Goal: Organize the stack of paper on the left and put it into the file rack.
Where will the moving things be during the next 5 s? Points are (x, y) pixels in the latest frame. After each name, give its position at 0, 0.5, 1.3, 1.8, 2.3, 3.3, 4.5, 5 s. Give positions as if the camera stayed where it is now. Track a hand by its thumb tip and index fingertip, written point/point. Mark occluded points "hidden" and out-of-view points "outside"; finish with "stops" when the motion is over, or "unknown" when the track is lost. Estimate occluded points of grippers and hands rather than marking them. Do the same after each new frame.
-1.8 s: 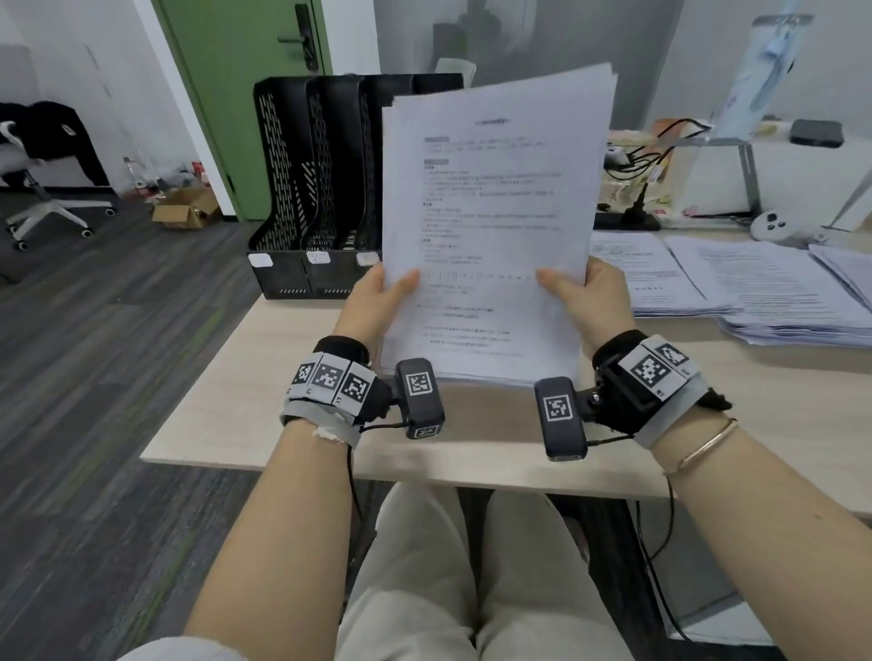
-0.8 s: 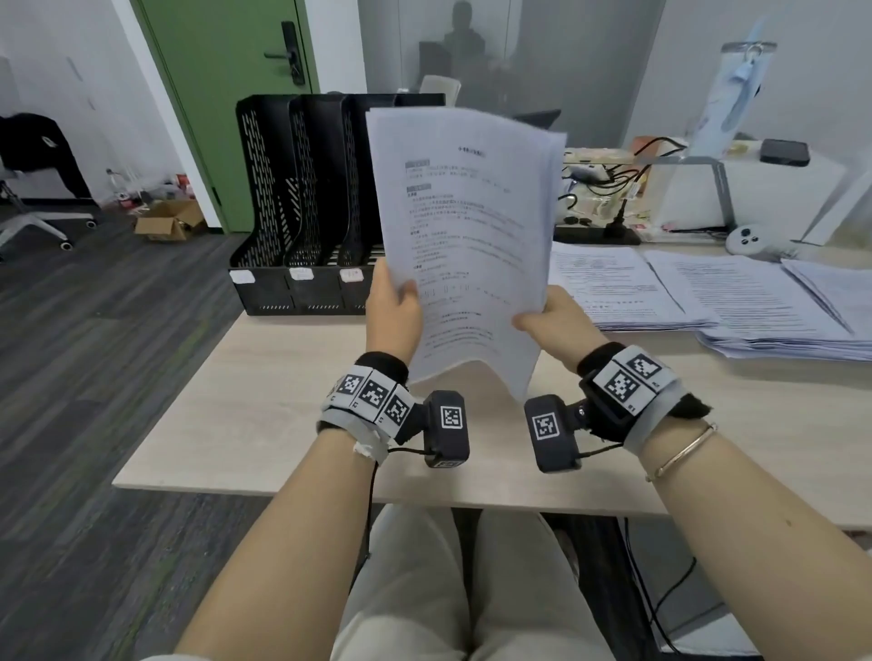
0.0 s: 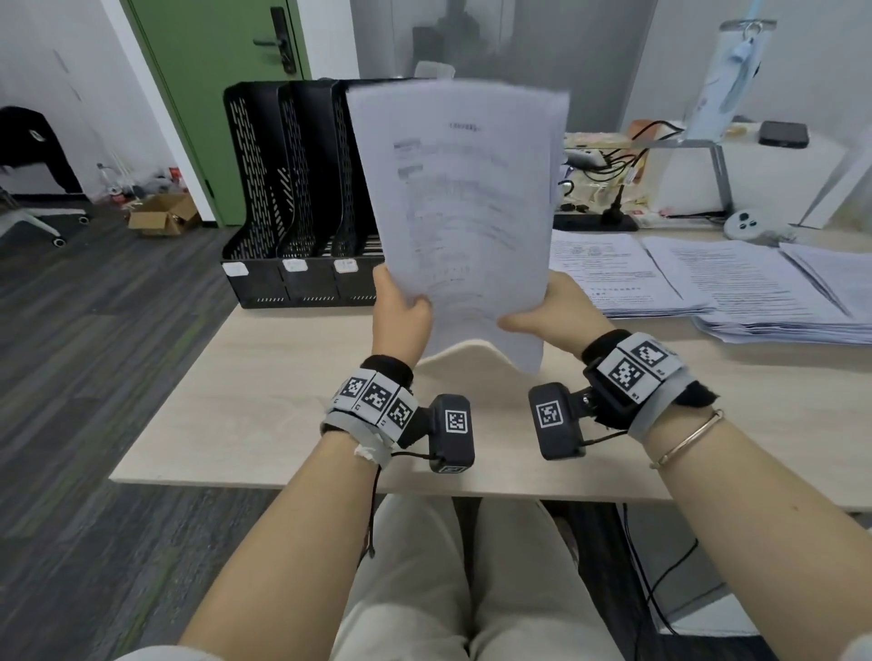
stack of white printed papers: (463, 225) (481, 233) (477, 236) (477, 241) (476, 233) (466, 283) (502, 285) (515, 232)
left hand: (420, 298)/(408, 268) (404, 179)/(399, 185) (396, 189)/(401, 213) (416, 256)/(417, 261) (396, 228)/(400, 244) (503, 230)/(490, 228) (497, 224)/(472, 220) (438, 207)/(432, 229)
right hand: (505, 320)/(500, 293) (522, 195)/(525, 184) (520, 218)/(511, 211) (525, 325)/(509, 315) (535, 239)/(526, 223) (518, 297)/(517, 280) (579, 303)/(574, 283) (619, 237)/(638, 229)

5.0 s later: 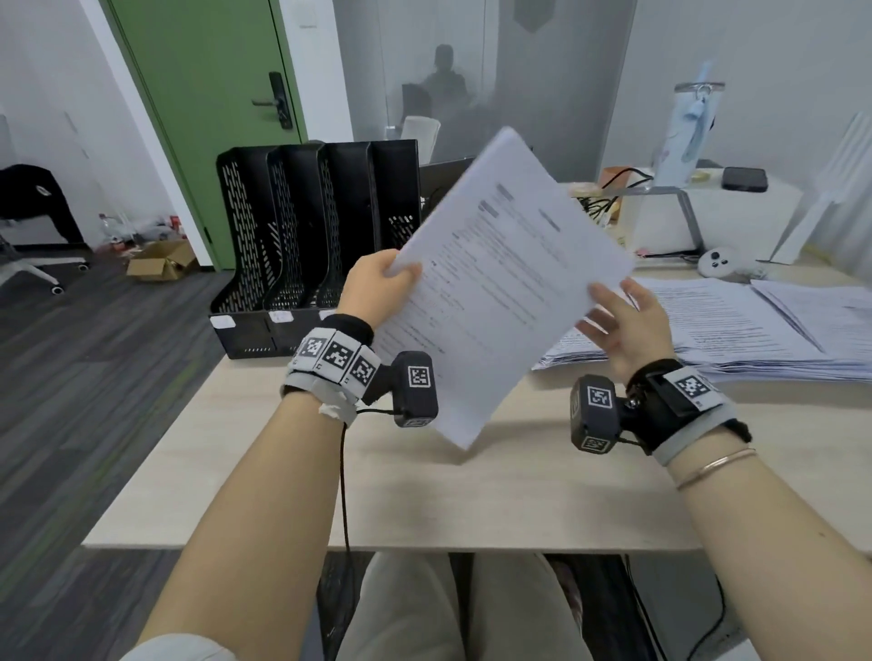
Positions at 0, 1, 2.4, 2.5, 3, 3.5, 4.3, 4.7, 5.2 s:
stack of white printed papers: (488, 284) (457, 283) (485, 264) (494, 267) (483, 278) (408, 241) (275, 222) (201, 189) (214, 179)
left hand: (413, 263)/(409, 282) (404, 278)/(397, 281) (426, 293)/(420, 283) (439, 298)/(437, 289) (435, 294)/(445, 308) (378, 262)/(386, 264) (250, 225)/(263, 251) (174, 195)/(189, 233) (188, 192)/(192, 213)
right hand: (587, 287)/(607, 277) (482, 316)/(479, 302) (548, 303)/(546, 293) (559, 298)/(554, 287) (532, 308)/(558, 260) (473, 325)/(494, 277) (330, 310)/(342, 281) (258, 283)/(262, 268) (267, 285)/(242, 269)

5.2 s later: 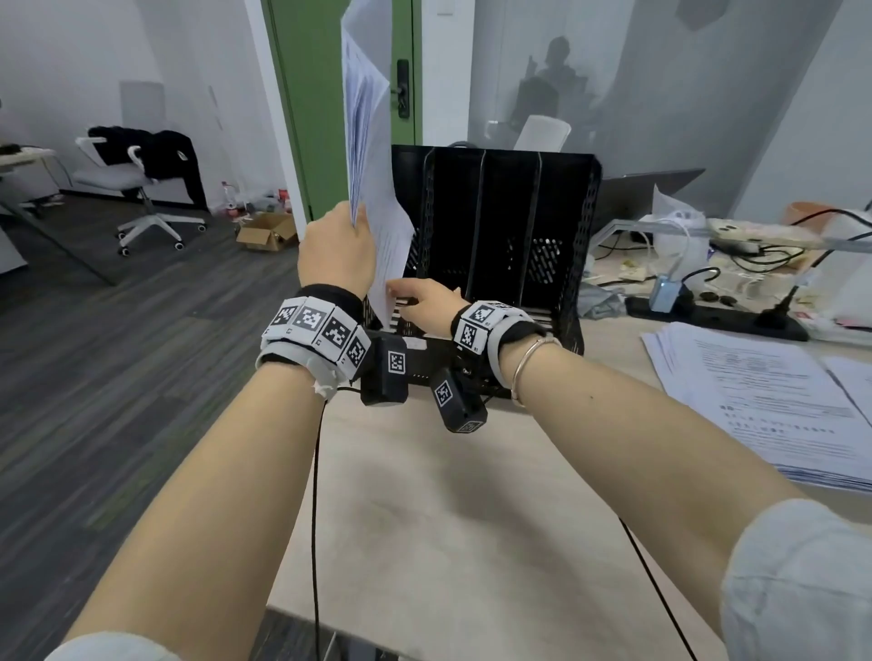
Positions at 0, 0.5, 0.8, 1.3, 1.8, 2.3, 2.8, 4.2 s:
stack of white printed papers: (376, 184) (407, 229) (413, 237) (406, 249) (404, 268) stops
stack of white printed papers: (763, 402) (763, 402) (763, 402) (763, 402) (763, 402) (763, 402) (779, 408) (694, 433)
left hand: (358, 201)/(353, 222) (377, 272)/(373, 277) (380, 289)/(376, 290) (413, 291)/(380, 269) (510, 289)/(483, 247) (679, 379)/(668, 373) (741, 443)/(707, 421) (612, 448)/(603, 427)
right hand: (410, 308)/(384, 284) (434, 309)/(416, 263) (453, 248)/(447, 179) (447, 280)/(429, 244) (573, 295)/(549, 264) (780, 386)/(743, 359) (802, 472)/(786, 452) (772, 533)/(800, 486)

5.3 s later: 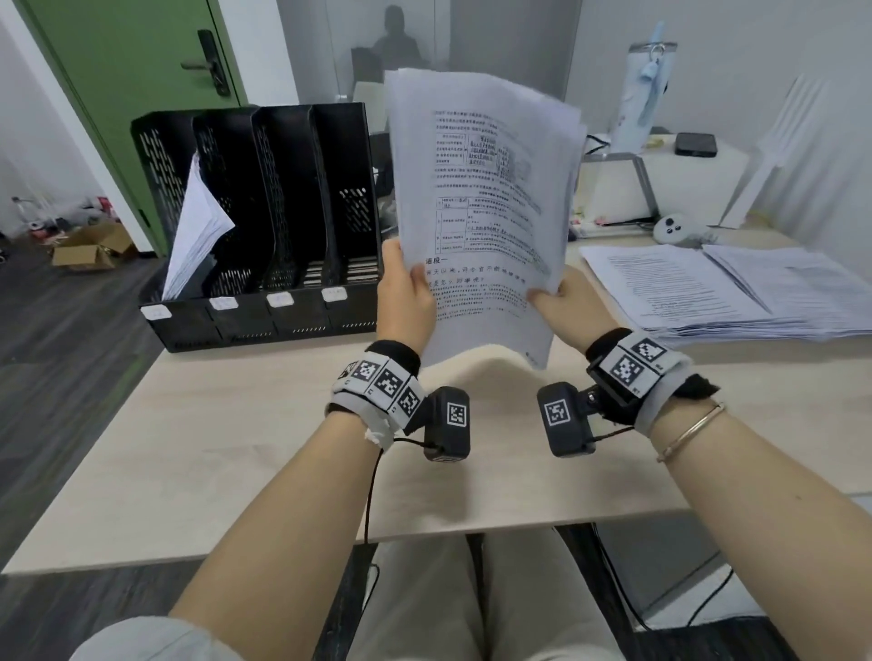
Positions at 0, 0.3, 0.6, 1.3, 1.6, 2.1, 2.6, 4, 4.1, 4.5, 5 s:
stack of white printed papers: (480, 218) (483, 239) (493, 231) (508, 248) (509, 203) (506, 247) (499, 310) (473, 299) (474, 299) (473, 289) (502, 292)
left hand: (417, 266)/(411, 249) (423, 244)/(407, 230) (426, 230)/(419, 227) (433, 306)/(434, 281) (440, 235)/(427, 218) (421, 163)/(423, 177) (429, 235)/(430, 243) (539, 257)/(535, 246) (545, 251)/(555, 204) (507, 273)/(545, 203) (437, 239)/(432, 193)
right hand: (533, 287)/(514, 273) (524, 256)/(532, 229) (528, 230)/(524, 213) (537, 304)/(535, 281) (542, 234)/(546, 211) (546, 208)/(546, 193) (540, 328)/(531, 307) (543, 322)/(540, 289) (542, 315)/(539, 291) (558, 303)/(553, 290) (586, 299)/(582, 282)

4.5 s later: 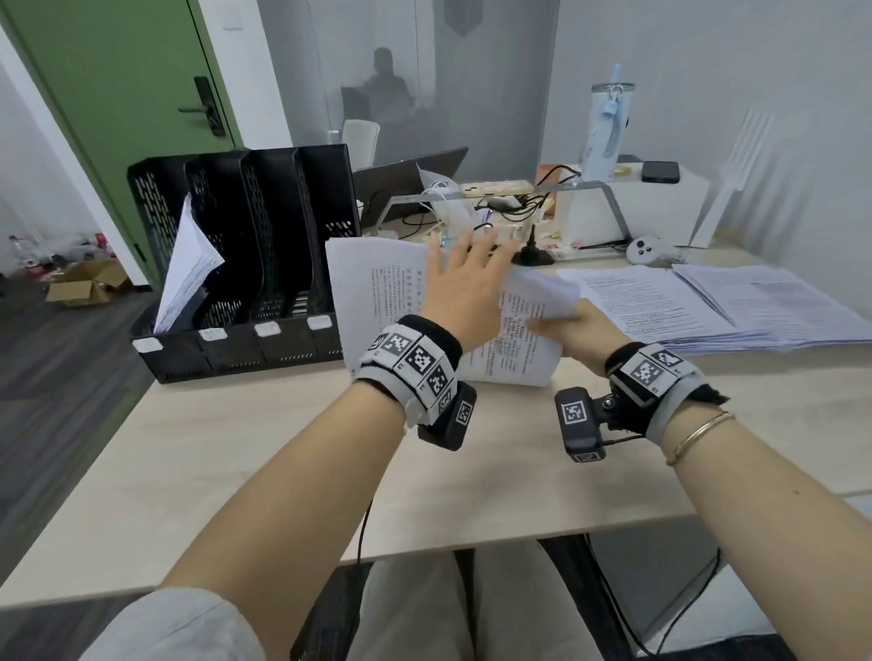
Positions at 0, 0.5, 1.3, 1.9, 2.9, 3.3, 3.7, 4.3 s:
stack of white printed papers: (447, 313) (475, 315) (472, 333) (506, 253) (492, 261) (487, 260) (476, 265) (475, 265)
left hand: (477, 298)/(509, 233) (412, 269)/(407, 226) (482, 280)/(509, 224) (449, 220)/(437, 242) (424, 249)/(420, 239) (418, 256)/(424, 260) (424, 265)/(419, 269) (429, 282)/(414, 283)
right hand: (527, 324)/(523, 312) (554, 320)/(550, 304) (550, 326)/(549, 302) (568, 299)/(602, 293) (527, 270)/(521, 263) (512, 286)/(507, 271) (505, 312)/(498, 297) (510, 325)/(506, 306)

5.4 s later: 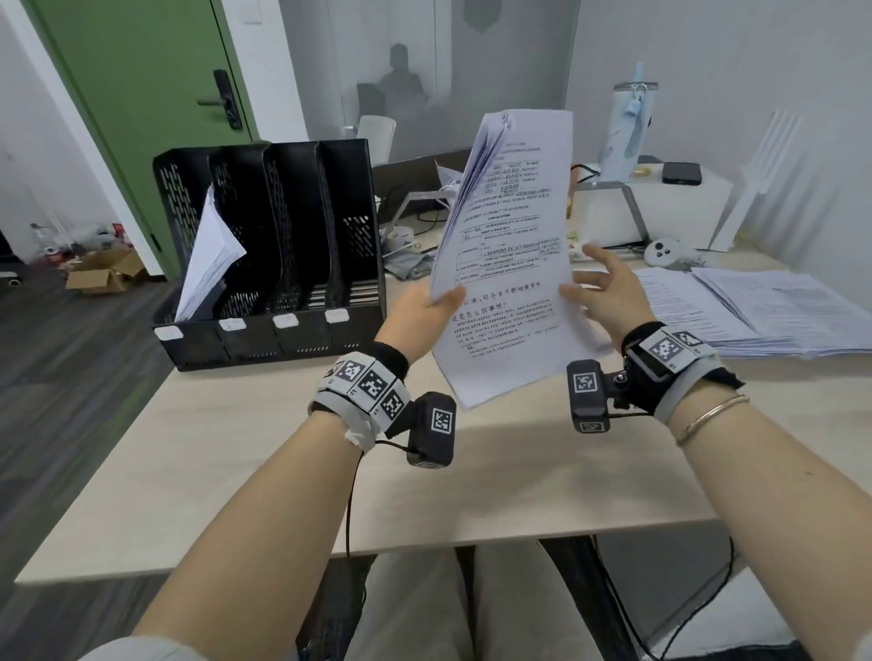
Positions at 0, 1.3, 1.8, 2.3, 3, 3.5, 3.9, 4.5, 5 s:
stack of white printed papers: (511, 262) (353, 208) (243, 186) (185, 156) (240, 179) (223, 171) (264, 200) (257, 201) (255, 230)
left hand: (460, 283)/(472, 284) (330, 238)/(344, 251) (242, 214)/(259, 238) (182, 180)/(197, 212) (218, 225)/(214, 211) (197, 218)/(197, 216) (232, 247)/(226, 246) (246, 251)/(225, 248) (253, 266)/(250, 261)
right hand: (559, 287)/(580, 252) (370, 335)/(408, 269) (318, 295)/(310, 261) (248, 271)/(250, 264) (257, 318)/(262, 279) (246, 318)/(246, 301) (316, 274)/(275, 267) (292, 205)/(277, 183) (274, 253)/(273, 223)

